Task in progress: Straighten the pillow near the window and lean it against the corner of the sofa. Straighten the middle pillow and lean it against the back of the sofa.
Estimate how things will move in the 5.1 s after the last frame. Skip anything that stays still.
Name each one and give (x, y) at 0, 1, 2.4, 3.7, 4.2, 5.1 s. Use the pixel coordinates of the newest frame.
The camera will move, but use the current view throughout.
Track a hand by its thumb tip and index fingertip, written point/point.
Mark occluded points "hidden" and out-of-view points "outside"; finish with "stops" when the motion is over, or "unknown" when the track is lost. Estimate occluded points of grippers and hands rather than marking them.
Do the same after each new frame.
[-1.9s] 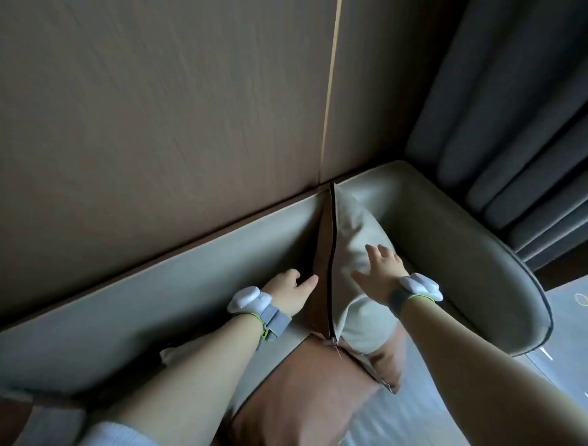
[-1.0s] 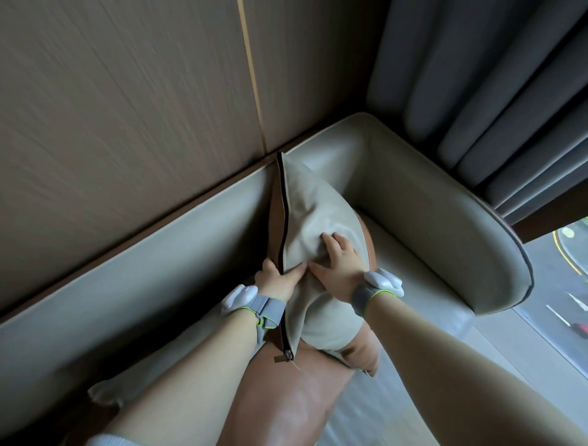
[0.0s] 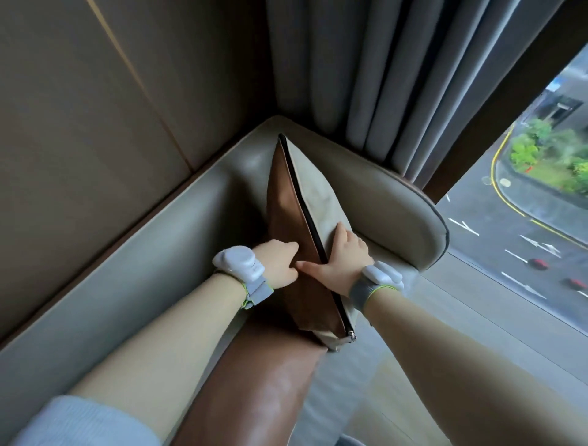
brown and beige leather pillow: (308, 244) (319, 246) (341, 232) (350, 223) (356, 219) (364, 207)
left hand: (293, 266)/(286, 261) (311, 230)/(335, 225) (321, 195)/(344, 180) (335, 203)/(344, 167) (284, 252)/(287, 218) (178, 362)/(156, 344)
right hand: (296, 262)/(341, 220) (325, 262)/(342, 238) (361, 228)/(373, 196) (366, 219)/(373, 173) (332, 220)/(330, 180) (227, 341)/(236, 303)

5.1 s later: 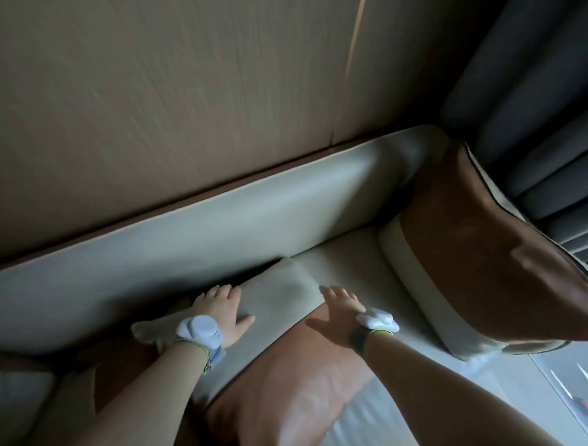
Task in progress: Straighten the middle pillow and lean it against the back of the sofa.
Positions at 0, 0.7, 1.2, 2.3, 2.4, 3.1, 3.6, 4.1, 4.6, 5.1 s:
beige pillow with brown band: (266, 354) (261, 365) (265, 365) (299, 266) (298, 267) (290, 263) (289, 268) (292, 273) (288, 260) (292, 259)
left hand: (254, 313)/(237, 285) (254, 317)/(222, 289) (266, 321)/(235, 304) (300, 269)/(280, 234) (295, 278)/(278, 239) (285, 259)/(266, 210) (271, 272)/(250, 206) (269, 270)/(250, 219) (265, 270)/(244, 212) (258, 269)/(241, 221)
right hand: (305, 318)/(320, 286) (277, 330)/(323, 295) (293, 335)/(323, 315) (343, 272)/(362, 265) (343, 275)/(358, 267) (311, 233)/(333, 180) (310, 257)/(284, 192) (304, 255)/(291, 211) (297, 256)/(283, 202) (272, 260)/(272, 205)

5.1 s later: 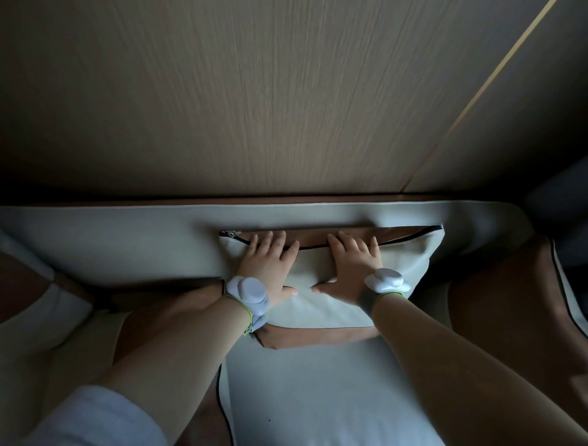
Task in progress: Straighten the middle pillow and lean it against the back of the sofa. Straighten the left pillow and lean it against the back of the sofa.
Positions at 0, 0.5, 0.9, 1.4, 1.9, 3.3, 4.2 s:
beige pillow with brown band: (323, 285) (336, 284) (348, 277) stops
brown and beige leather pillow: (156, 349) (156, 349) (156, 349) (107, 395) (120, 375) (117, 387) (47, 357)
left hand: (296, 287)/(296, 237) (245, 293)/(259, 257) (179, 320)/(181, 293) (139, 332)/(124, 314) (146, 335)/(132, 310) (137, 327)/(125, 316) (86, 320)/(54, 298)
right hand: (312, 285)/(329, 232) (270, 281)/(278, 248) (210, 294)/(209, 287) (181, 320)/(209, 298) (164, 325)/(219, 292) (145, 312)/(175, 282) (140, 287)/(182, 254)

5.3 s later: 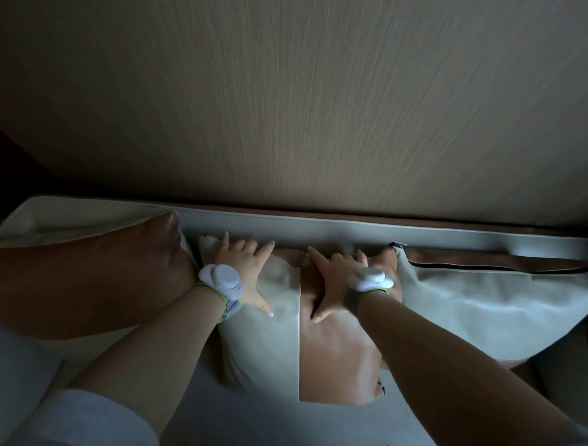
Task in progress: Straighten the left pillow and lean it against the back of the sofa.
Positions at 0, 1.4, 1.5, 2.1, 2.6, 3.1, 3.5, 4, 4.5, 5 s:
brown and beige leather pillow: (303, 322) (290, 302) (288, 302) (284, 304) (268, 291) stops
brown and beige leather pillow: (96, 280) (96, 280) (96, 280) (96, 280) (96, 280) (132, 284) (148, 285) (157, 287) (155, 300) (119, 329)
left hand: (270, 314)/(269, 242) (261, 291)/(255, 226) (260, 288)/(253, 225) (242, 278)/(248, 239) (173, 312)/(155, 261) (97, 316)/(46, 249) (87, 305)/(45, 235) (87, 293)/(73, 235) (86, 308)/(59, 277) (32, 350)/outside
right hand: (311, 320)/(309, 243) (299, 299)/(306, 242) (299, 296)/(307, 240) (313, 293)/(308, 269) (209, 264)/(213, 246) (102, 274)/(121, 217) (114, 292)/(119, 216) (132, 281)/(127, 226) (133, 287)/(117, 248) (73, 298)/(25, 271)

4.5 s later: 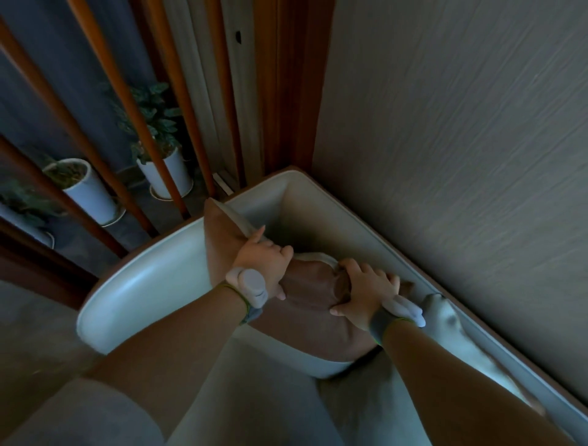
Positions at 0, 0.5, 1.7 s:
brown and beige leather pillow: (296, 299) (251, 306) (221, 289)
left hand: (287, 294)/(286, 253) (244, 303)/(222, 272) (211, 288)/(193, 235)
right hand: (327, 306)/(337, 262) (289, 282)/(279, 237) (256, 264)/(235, 215)

